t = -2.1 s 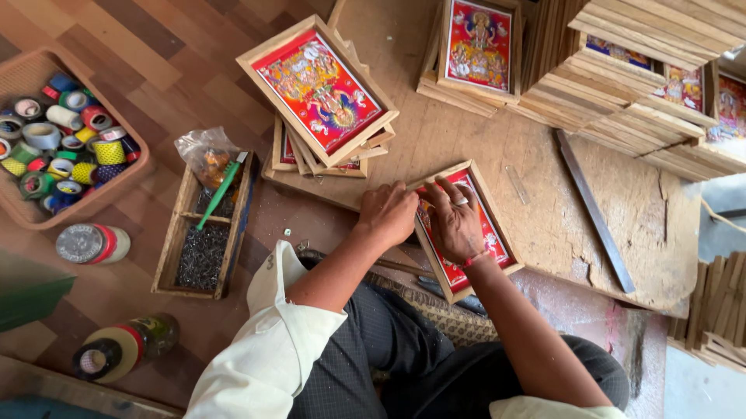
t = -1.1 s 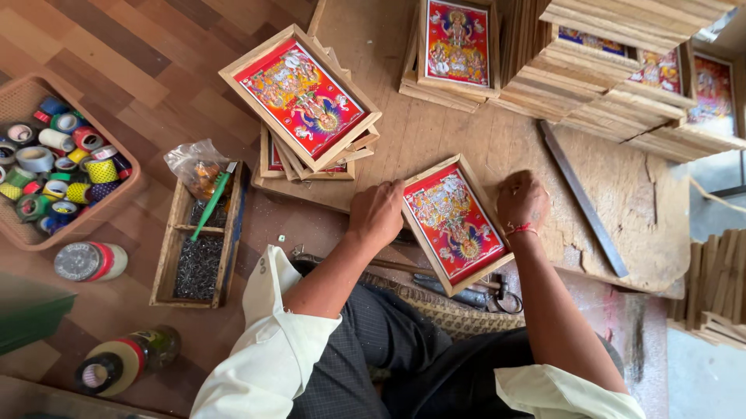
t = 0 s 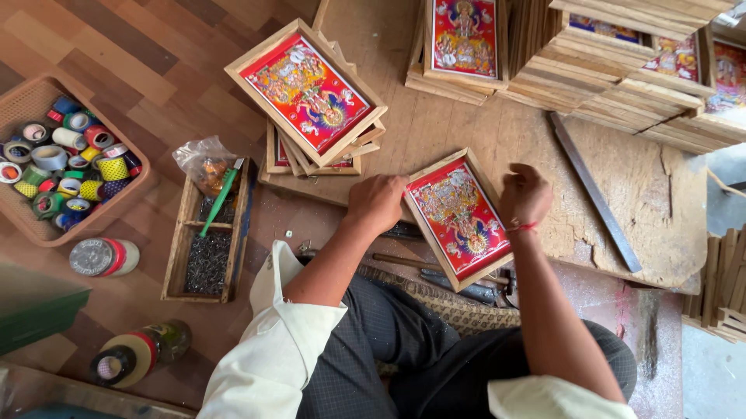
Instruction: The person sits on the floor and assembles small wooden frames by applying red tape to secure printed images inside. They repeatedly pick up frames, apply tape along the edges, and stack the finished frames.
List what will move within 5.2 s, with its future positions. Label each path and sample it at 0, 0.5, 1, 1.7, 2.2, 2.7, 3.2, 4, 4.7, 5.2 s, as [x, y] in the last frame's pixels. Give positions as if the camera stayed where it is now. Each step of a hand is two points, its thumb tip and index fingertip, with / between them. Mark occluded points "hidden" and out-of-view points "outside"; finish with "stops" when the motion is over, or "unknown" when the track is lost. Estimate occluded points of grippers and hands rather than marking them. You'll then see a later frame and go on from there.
wooden frame with red deity print: [459, 220] [461, 220] [462, 218] [399, 82] [308, 86] stops
wooden frame with red deity print: [464, 37] [464, 37] [464, 37] [464, 37] [461, 26] [500, 29] [511, 159] [455, 220] stops
small red tape roll: hidden hidden hidden hidden hidden [429, 203] [391, 164] [449, 199] [444, 192] hidden
small thin cutting blade: [476, 185] [518, 177] stops
left hand: [390, 196]/[402, 189] [398, 196]/[404, 192] [398, 197]/[407, 190] [417, 234]/[428, 218] [425, 237]/[433, 230] [425, 201]/[428, 193] [402, 161]/[390, 143] [449, 204]/[454, 184] [435, 195]/[442, 180] [388, 196]/[407, 194]
right hand: [505, 174]/[507, 161] [428, 205]/[415, 174] [469, 169]/[471, 142] [393, 155]/[397, 142] [414, 54]/[425, 40] [553, 96]/[543, 95] [565, 204]/[554, 208] [487, 198]/[467, 200] [467, 186]/[464, 183] [463, 162]/[466, 160]

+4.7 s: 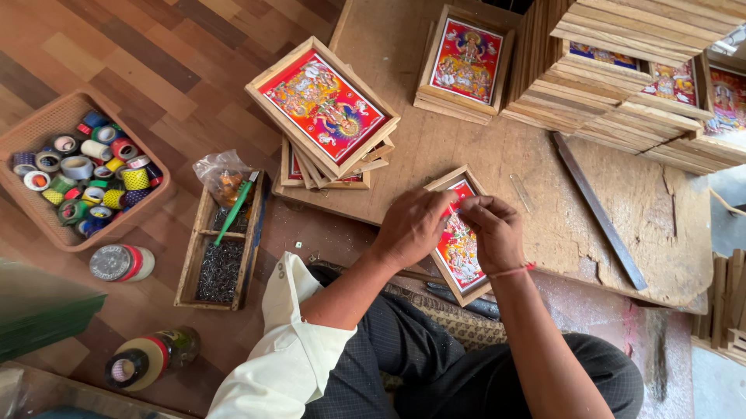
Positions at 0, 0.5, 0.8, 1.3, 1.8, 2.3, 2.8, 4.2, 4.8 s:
left hand: [442, 211]/[449, 196] [396, 211]/[414, 210] [395, 218]/[406, 217] [401, 225]/[401, 225] [403, 226]/[403, 224] [409, 225]/[407, 224] [404, 219]/[407, 216] stops
right hand: [473, 203]/[470, 200] [469, 180]/[471, 178] [464, 184]/[468, 183] [461, 184]/[467, 185] [467, 181]/[493, 167] [472, 197]/[469, 171] [527, 189]/[529, 183] [510, 191]/[522, 175] [448, 206]/[432, 184]

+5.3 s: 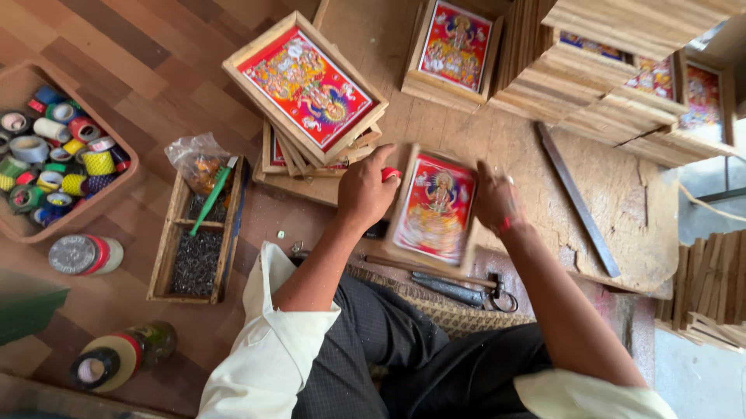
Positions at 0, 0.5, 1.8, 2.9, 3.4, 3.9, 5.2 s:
wooden frame with red deity print: [436, 209] [446, 216] [444, 223] [445, 224] stops
small thin cutting blade: [504, 186] [504, 186] [504, 186] [504, 186] [504, 186] [504, 186] [428, 191]
left hand: [394, 178]/[392, 155] [403, 176]/[397, 147] [387, 191]/[400, 184] [378, 207]/[381, 206] [380, 210]/[381, 210] [383, 210]/[383, 209] [383, 198]/[389, 184]
right hand: [483, 189]/[475, 167] [444, 275]/[443, 266] [449, 168]/[451, 164] [440, 169]/[454, 163] [440, 168]/[465, 152] [449, 175]/[439, 161] [431, 195]/[429, 188]

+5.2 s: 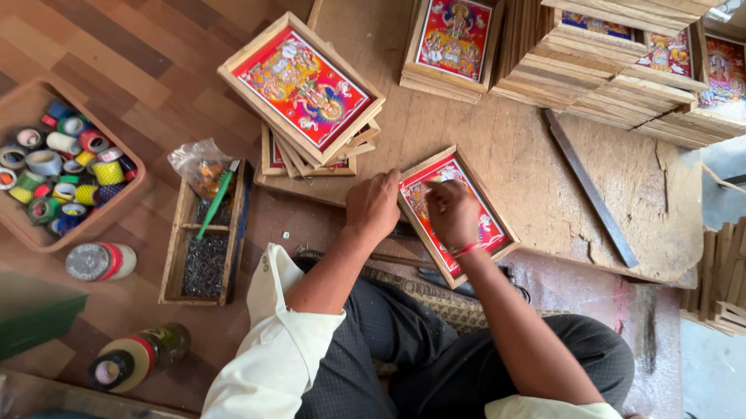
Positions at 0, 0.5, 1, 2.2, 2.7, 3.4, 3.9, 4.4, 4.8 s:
wooden frame with red deity print: [456, 215] [455, 216] [453, 218] [458, 204] [312, 59] [302, 80] stops
wooden frame with red deity print: [455, 37] [455, 37] [455, 37] [455, 37] [455, 37] [473, 2] [489, 174] [455, 204] [470, 213]
small red tape roll: hidden hidden hidden hidden hidden hidden [396, 174] [403, 169] [424, 185]
small thin cutting blade: [430, 185] [408, 193] hidden [504, 169] stops
left hand: [387, 194]/[392, 179] [386, 195]/[390, 185] [382, 194]/[389, 190] [393, 185]/[395, 172] [427, 213]/[425, 201] [417, 201]/[420, 192] [402, 174]/[395, 160] [413, 167]/[404, 150] [434, 189]/[430, 167]
right hand: [436, 189]/[433, 182] [414, 198]/[409, 190] [497, 167]/[503, 152] [441, 244]/[446, 233] [319, 122]/[320, 108] [482, 69]/[487, 65] [523, 211]/[523, 211] [476, 258]/[462, 251] [446, 267]/[452, 246]

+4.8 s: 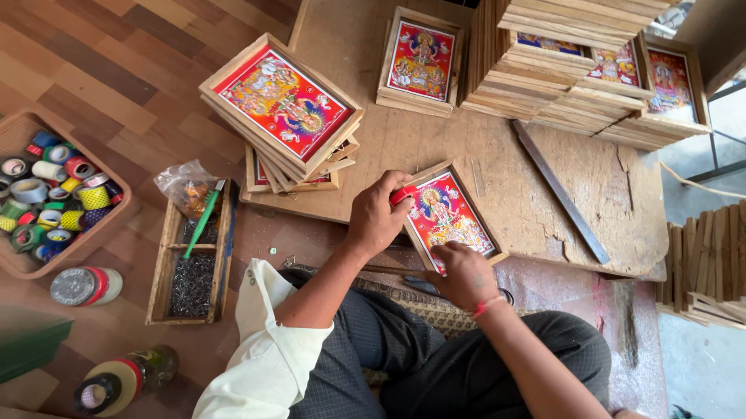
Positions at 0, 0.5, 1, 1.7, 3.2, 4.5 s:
small red tape roll: [402, 196] [415, 208] [423, 201] hidden hidden hidden
small thin cutting blade: [477, 178] [477, 178] [477, 178] [477, 178] [477, 178] [472, 162]
left hand: [412, 199]/[406, 178] [415, 210]/[421, 186] [410, 203]/[419, 183] [379, 210]/[390, 207] [395, 220]/[395, 216] [377, 211]/[384, 203]
right hand: [429, 274]/[434, 253] [441, 211]/[429, 205] [440, 205]/[431, 201] [445, 177]/[448, 176] [433, 200]/[421, 177] [473, 181]/[476, 170]

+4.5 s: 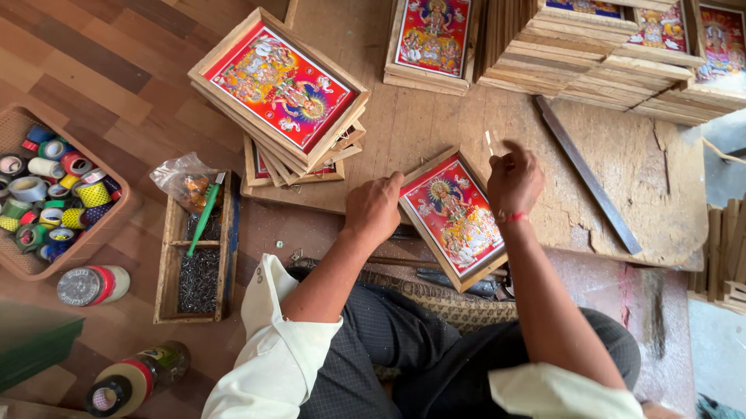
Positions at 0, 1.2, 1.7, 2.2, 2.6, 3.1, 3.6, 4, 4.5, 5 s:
small red tape roll: hidden hidden hidden [397, 174] [402, 167] [427, 186] [440, 187] [400, 190] hidden hidden
small thin cutting blade: [490, 142] hidden [512, 162] stops
left hand: [387, 198]/[394, 189] [390, 199]/[397, 187] [395, 200]/[400, 191] [398, 179]/[395, 154] [408, 171]/[399, 138] [435, 188]/[436, 154] [428, 192]/[441, 157] [397, 195]/[400, 180] [375, 210]/[379, 205] [382, 217]/[378, 217]
right hand: [490, 162]/[494, 150] [494, 169]/[498, 147] [442, 192]/[425, 164] [486, 173]/[479, 141] [493, 242]/[496, 235] [452, 227]/[451, 214] [464, 186]/[453, 187] [440, 154]/[441, 150] [431, 153]/[434, 149] [427, 151]/[447, 138]

